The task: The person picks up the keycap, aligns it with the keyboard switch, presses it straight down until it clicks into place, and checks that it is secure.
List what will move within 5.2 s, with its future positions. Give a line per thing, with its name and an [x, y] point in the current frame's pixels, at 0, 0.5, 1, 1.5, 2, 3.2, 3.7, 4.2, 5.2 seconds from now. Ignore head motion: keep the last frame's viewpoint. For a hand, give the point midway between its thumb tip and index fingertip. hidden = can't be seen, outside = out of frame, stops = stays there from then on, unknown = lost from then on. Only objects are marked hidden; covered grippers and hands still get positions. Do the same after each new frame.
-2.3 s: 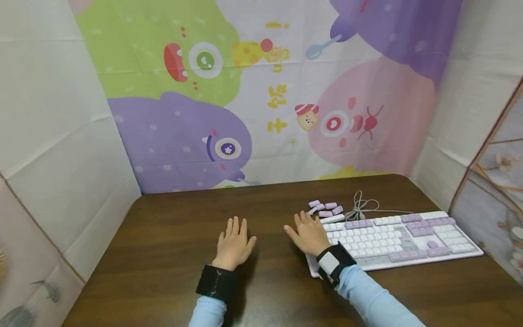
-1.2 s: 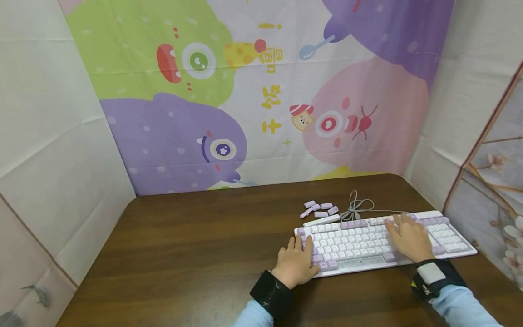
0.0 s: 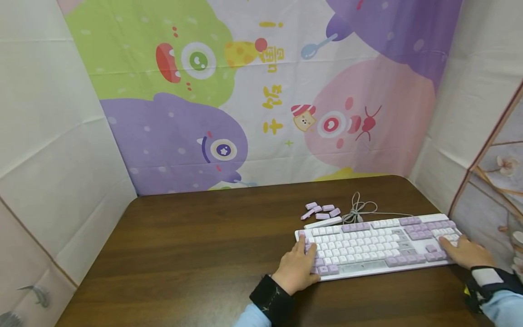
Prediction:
white and purple keyboard: [384, 246] [384, 248] [381, 256] [369, 266] [351, 275] [298, 285] [288, 287] stops
left hand: [311, 257] [310, 259] [305, 266] [293, 277] [272, 286] [221, 302] [210, 303] [211, 304] [230, 266]

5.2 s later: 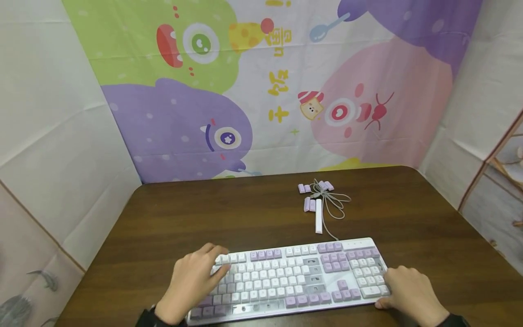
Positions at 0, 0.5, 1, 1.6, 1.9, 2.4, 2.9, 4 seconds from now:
white spacebar keycap: [319, 216] [319, 216] [323, 214] [322, 213] [321, 215] [305, 223] [301, 228] [273, 243]
left hand: [232, 256] [311, 223] [321, 218] [315, 217] [312, 216] [293, 224] [285, 228] [256, 244]
right hand: [375, 293] [376, 292] [376, 293] [376, 292] [376, 293] [376, 291] [375, 290] [368, 282]

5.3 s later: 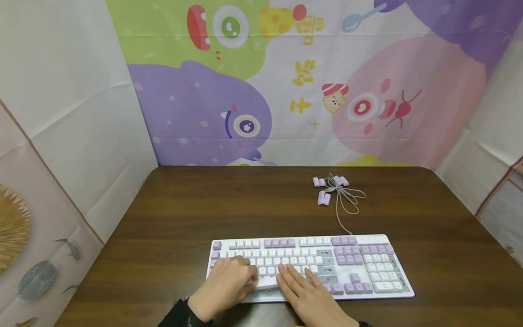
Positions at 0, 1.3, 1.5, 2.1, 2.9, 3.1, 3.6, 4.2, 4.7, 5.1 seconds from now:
left hand: [252, 278] [248, 282] [256, 282] [265, 291] [256, 279] [254, 280] [254, 281] [262, 280] [268, 285] [254, 282]

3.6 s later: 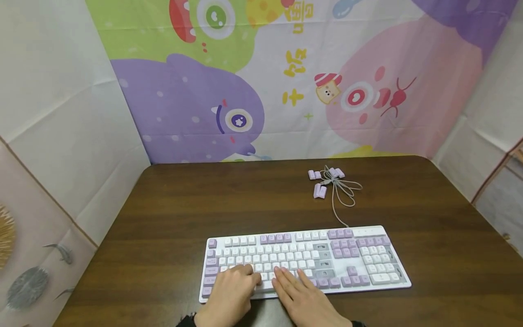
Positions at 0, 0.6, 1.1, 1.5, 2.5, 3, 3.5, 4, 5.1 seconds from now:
left hand: [250, 279] [258, 278] [264, 283] [251, 281] [252, 278] [259, 282] [255, 279] [249, 280] [264, 283]

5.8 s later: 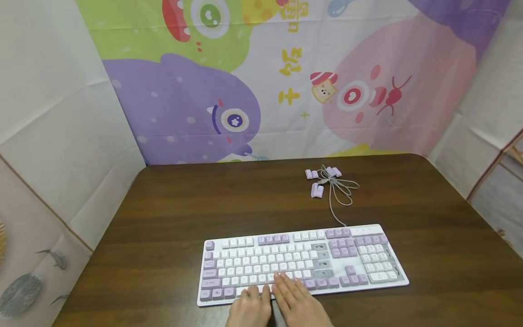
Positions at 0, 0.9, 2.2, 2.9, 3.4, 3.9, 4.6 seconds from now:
white spacebar keycap: [259, 289] [260, 290] [276, 291] stops
left hand: [263, 285] [260, 287] [258, 286] [306, 217] [308, 191] [311, 188] [307, 196]
right hand: [269, 300] [266, 298] [375, 260] stops

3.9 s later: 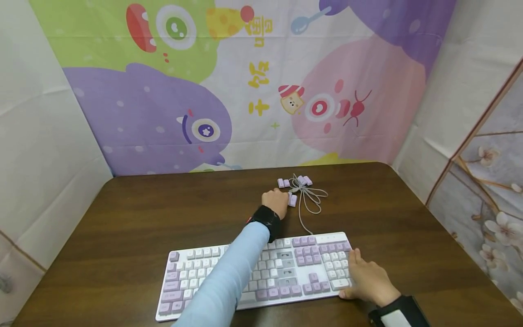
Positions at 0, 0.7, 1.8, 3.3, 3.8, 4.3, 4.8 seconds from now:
long purple keycap: [288, 197] [286, 198] [272, 235] [290, 268] [287, 275] stops
left hand: [283, 196] [278, 204] [264, 236] [281, 258] [275, 262] [272, 269] [274, 271]
right hand: [339, 267] [338, 267] [339, 266] [306, 267] [286, 282] [287, 286] [288, 287]

